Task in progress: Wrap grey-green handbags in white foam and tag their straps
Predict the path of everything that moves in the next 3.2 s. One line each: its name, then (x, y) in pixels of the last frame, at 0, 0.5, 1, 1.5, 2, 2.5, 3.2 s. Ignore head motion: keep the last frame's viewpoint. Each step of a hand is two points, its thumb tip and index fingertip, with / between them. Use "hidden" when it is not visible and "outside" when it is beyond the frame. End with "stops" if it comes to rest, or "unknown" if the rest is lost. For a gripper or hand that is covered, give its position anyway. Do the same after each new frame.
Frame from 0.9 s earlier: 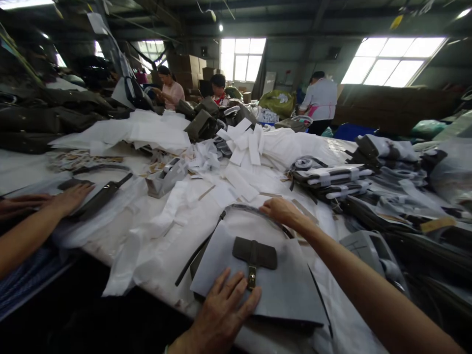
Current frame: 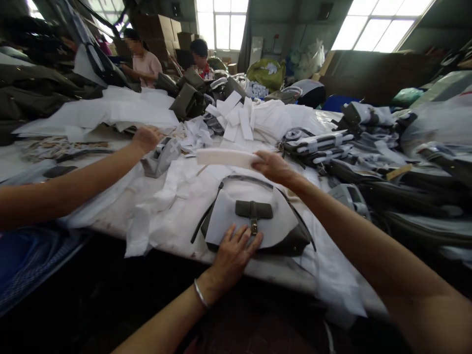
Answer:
rectangular white foam pad: (227, 158) (246, 223) (250, 228) (252, 234) (249, 234) stops
left hand: (249, 248)/(262, 235) (245, 252)/(251, 239) (253, 248)/(252, 239) (248, 245)/(253, 222) (247, 251)/(261, 235) (251, 242)/(260, 229) (255, 247)/(265, 231)
right hand: (252, 167)/(249, 161) (286, 234)/(262, 227) (282, 238)/(262, 235) (282, 244)/(262, 235) (270, 261)/(260, 239) (262, 246)/(258, 230) (274, 256)/(264, 238)

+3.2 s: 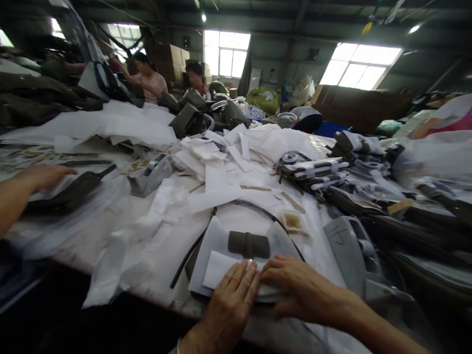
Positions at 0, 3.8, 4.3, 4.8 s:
left hand: (250, 297)/(262, 274) outside outside outside

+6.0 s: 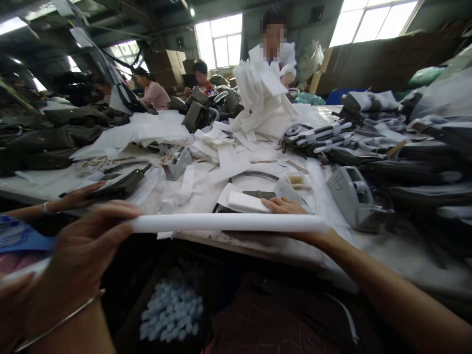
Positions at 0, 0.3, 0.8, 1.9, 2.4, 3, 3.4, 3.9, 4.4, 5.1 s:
white foam tube: (225, 223) (276, 227) (264, 237) hidden hidden hidden hidden hidden hidden hidden
left hand: (157, 216)/(157, 211) (228, 215)/(227, 214) (217, 231)/(217, 229) (249, 219)/(263, 209) (250, 226)/(260, 213) (254, 217)/(263, 205) (254, 215)/(262, 201) (253, 218)/(261, 209) (252, 218)/(260, 209) (249, 215)/(260, 206)
right hand: (270, 222)/(262, 201) (271, 221)/(264, 205) (274, 243)/(263, 204) (271, 216)/(263, 205) (272, 220)/(263, 209) (271, 224)/(265, 203) (269, 210)/(263, 202) (266, 200)/(267, 196) (265, 227)/(262, 201) (270, 213)/(264, 205)

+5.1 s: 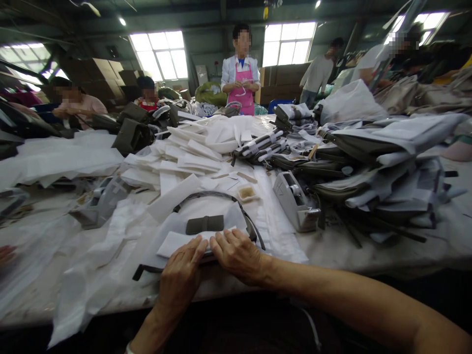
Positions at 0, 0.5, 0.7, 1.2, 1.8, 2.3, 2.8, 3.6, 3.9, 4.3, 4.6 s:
thin translucent foam strip: hidden hidden hidden (273, 237) (276, 243) (207, 272) (205, 245) (206, 247) (204, 252) (196, 250) (201, 256)
left hand: (194, 258)/(207, 241) (206, 257)/(215, 242) (204, 257)/(214, 241) (204, 258)/(214, 241) (205, 256)/(214, 241) (211, 259)/(220, 244) (214, 259)/(220, 246) (208, 259)/(215, 243) (211, 261)/(215, 250) (209, 260)/(216, 252) (207, 260)/(214, 243)
right hand: (217, 247)/(212, 238) (222, 246)/(218, 239) (246, 202)/(242, 195) (254, 194)/(254, 193) (275, 210)/(276, 211) (226, 222)/(233, 224) (225, 200)/(220, 188) (228, 269)/(227, 277) (220, 300)/(223, 291) (197, 257)/(197, 227) (210, 219)/(208, 215)

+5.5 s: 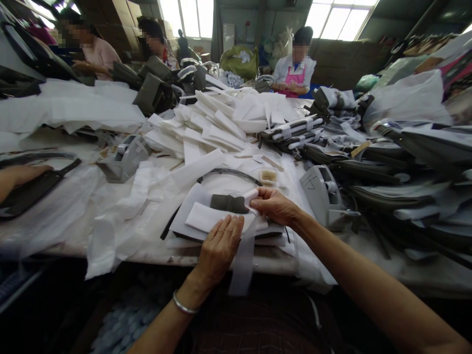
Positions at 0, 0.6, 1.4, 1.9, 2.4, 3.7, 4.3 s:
grey-green handbag with foam cover: (226, 215) (226, 215) (226, 215) (213, 217) (209, 207) (219, 211) (219, 212)
rectangular white foam pad: (224, 222) (224, 222) (224, 222) (187, 210) (179, 205) (215, 213) (217, 216)
white foam tube: hidden hidden hidden (223, 238) (216, 224) (201, 241) (201, 241)
thin translucent foam strip: (246, 246) (254, 224) (257, 228) (209, 236) (202, 227) (254, 231) (253, 252)
left hand: (233, 236)/(243, 219) (234, 237)/(242, 224) (237, 237)/(254, 226) (195, 229)/(210, 214) (190, 225)/(197, 207) (235, 234)/(248, 222) (238, 236)/(252, 225)
right hand: (251, 205)/(250, 201) (248, 203)/(249, 202) (250, 205)/(251, 203) (267, 211)/(265, 211) (239, 194)/(243, 200) (239, 207)/(236, 198) (269, 280)/(256, 267)

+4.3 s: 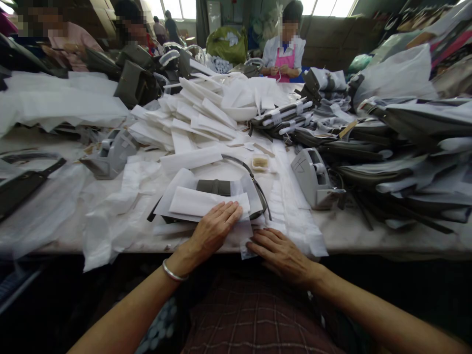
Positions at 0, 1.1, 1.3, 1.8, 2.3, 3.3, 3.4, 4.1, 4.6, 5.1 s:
thin translucent foam strip: (246, 234) (246, 251) (246, 221) (244, 203) (244, 206) (253, 198) (252, 197) (254, 196) (252, 197) (249, 199)
left hand: (230, 221)/(243, 209) (239, 219)/(247, 212) (240, 221)/(247, 214) (243, 221)/(240, 194) (243, 224)/(245, 217) (243, 225)/(250, 211) (243, 224)/(250, 211) (241, 223)/(250, 212) stops
right hand: (261, 257)/(248, 247) (257, 268)/(249, 280) (252, 233)/(246, 239) (244, 191)/(247, 197) (241, 198)/(241, 201) (280, 179)/(281, 181) (308, 175)/(308, 177) (327, 175)/(330, 180) (342, 197)/(346, 200) unknown

